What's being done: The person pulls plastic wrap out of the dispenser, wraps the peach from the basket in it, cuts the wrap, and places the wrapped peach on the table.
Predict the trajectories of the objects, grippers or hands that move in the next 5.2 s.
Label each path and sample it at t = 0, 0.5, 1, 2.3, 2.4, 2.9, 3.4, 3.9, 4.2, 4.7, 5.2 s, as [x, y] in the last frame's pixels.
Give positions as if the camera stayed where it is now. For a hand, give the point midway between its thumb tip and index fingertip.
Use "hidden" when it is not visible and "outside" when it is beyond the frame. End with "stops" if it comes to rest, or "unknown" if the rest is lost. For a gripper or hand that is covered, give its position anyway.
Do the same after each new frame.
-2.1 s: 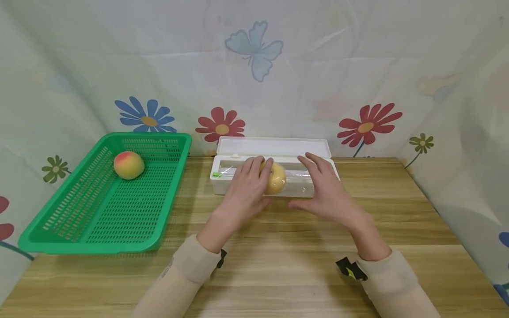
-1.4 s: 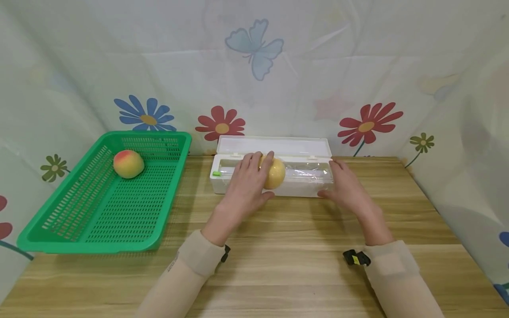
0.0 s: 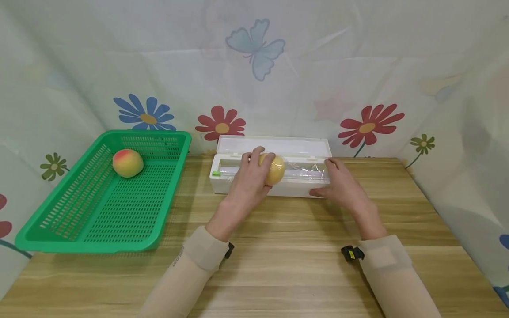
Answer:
yellow-red peach: [270, 169] [270, 168] [269, 170] [273, 188] [275, 190] [276, 200] [275, 212] [275, 224] [274, 232] [274, 244] [275, 258]
clear plastic wrap sheet: [292, 169] [291, 167] [290, 168] [293, 179] [293, 180] [295, 188] [292, 195] [287, 201] [283, 204] [279, 210] [276, 216]
left hand: [276, 172] [276, 170] [275, 172] [280, 191] [280, 193] [282, 200] [283, 214] [282, 226] [281, 233] [281, 244] [281, 257]

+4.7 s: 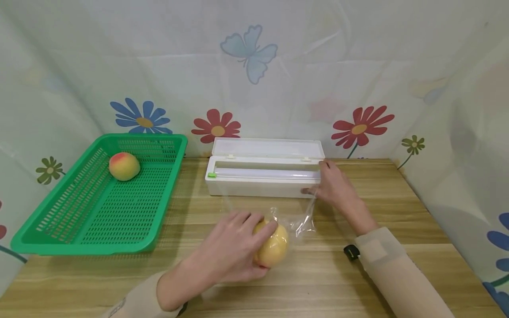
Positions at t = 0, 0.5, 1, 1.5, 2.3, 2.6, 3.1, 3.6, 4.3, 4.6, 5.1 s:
yellow-red peach: [269, 244] [270, 256] [269, 267] [268, 267] [265, 264] [264, 264] [263, 264] [262, 260] [263, 248] [263, 243] [264, 238]
clear plastic wrap sheet: [274, 210] [271, 216] [269, 220] [270, 221] [268, 221] [267, 222] [266, 222] [267, 220] [267, 216] [268, 213] [267, 210]
left hand: [276, 243] [276, 256] [276, 266] [274, 264] [273, 262] [273, 257] [269, 264] [273, 253] [273, 250] [271, 245] [275, 237]

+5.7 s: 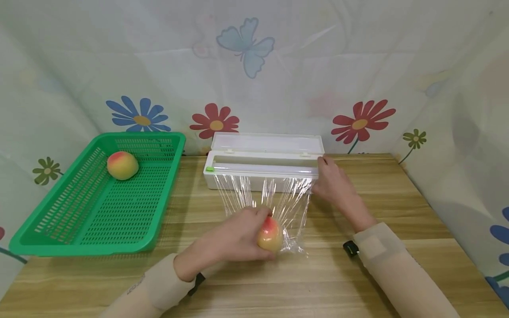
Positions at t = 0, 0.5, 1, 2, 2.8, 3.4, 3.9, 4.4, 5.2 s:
yellow-red peach: [266, 234] [267, 241] [265, 254] [263, 273] [263, 266] [262, 258] [262, 254] [261, 251] [261, 243]
clear plastic wrap sheet: [268, 203] [269, 209] [268, 216] [266, 224] [264, 221] [263, 217] stops
left hand: [277, 234] [276, 243] [274, 254] [272, 277] [273, 263] [271, 256] [258, 252] [255, 243] [242, 237]
right hand: [317, 170] [312, 170] [312, 171] [310, 169] [322, 174] [289, 260] [294, 253] [297, 248] [308, 246]

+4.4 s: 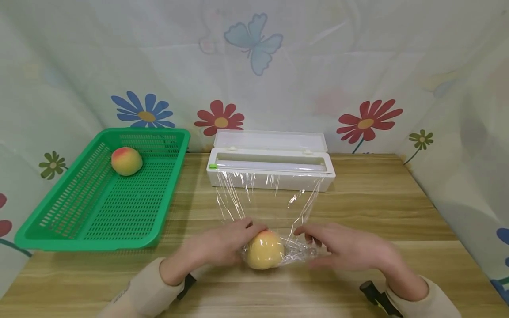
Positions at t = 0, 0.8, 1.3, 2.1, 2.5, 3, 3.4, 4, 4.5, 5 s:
yellow-red peach: [265, 249] [265, 241] [266, 237] [266, 234] [264, 227] [265, 226] [258, 236] [261, 229] [262, 222] [267, 215]
clear plastic wrap sheet: [267, 215] [268, 213] [267, 211] [268, 210] [268, 206] [268, 205] [268, 207] [267, 204] [265, 200] [268, 193]
left hand: [259, 241] [246, 235] [233, 234] [234, 228] [233, 222] [232, 220] [233, 223] [227, 221] [238, 212] [264, 217]
right hand: [302, 248] [312, 246] [314, 241] [317, 242] [307, 221] [302, 214] [272, 241] [267, 224] [268, 211] [274, 203]

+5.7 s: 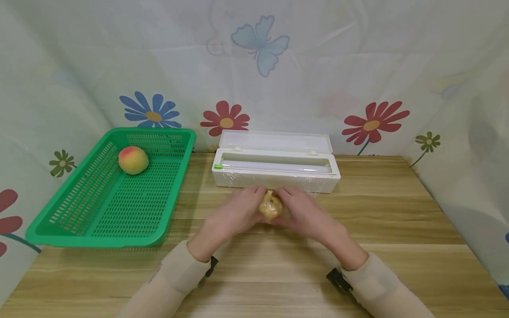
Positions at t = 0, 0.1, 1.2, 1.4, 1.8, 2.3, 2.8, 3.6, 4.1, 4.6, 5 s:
clear plastic wrap sheet: [273, 191] [273, 191] [272, 189] [272, 190] [267, 196] [263, 199] [253, 207] stops
left hand: [271, 206] [271, 204] [270, 197] [271, 196] [259, 184] [226, 165] [228, 168] [229, 168] [229, 167] stops
right hand: [275, 208] [276, 206] [278, 201] [278, 202] [276, 206] [274, 192] [261, 176] [233, 173] stops

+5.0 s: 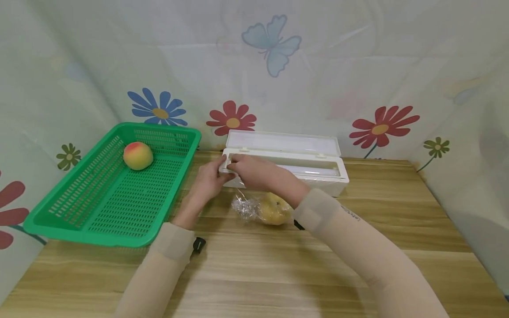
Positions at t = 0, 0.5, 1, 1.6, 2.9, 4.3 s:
right hand: [239, 172] [243, 175] [252, 176] [257, 175] [296, 178] [339, 182]

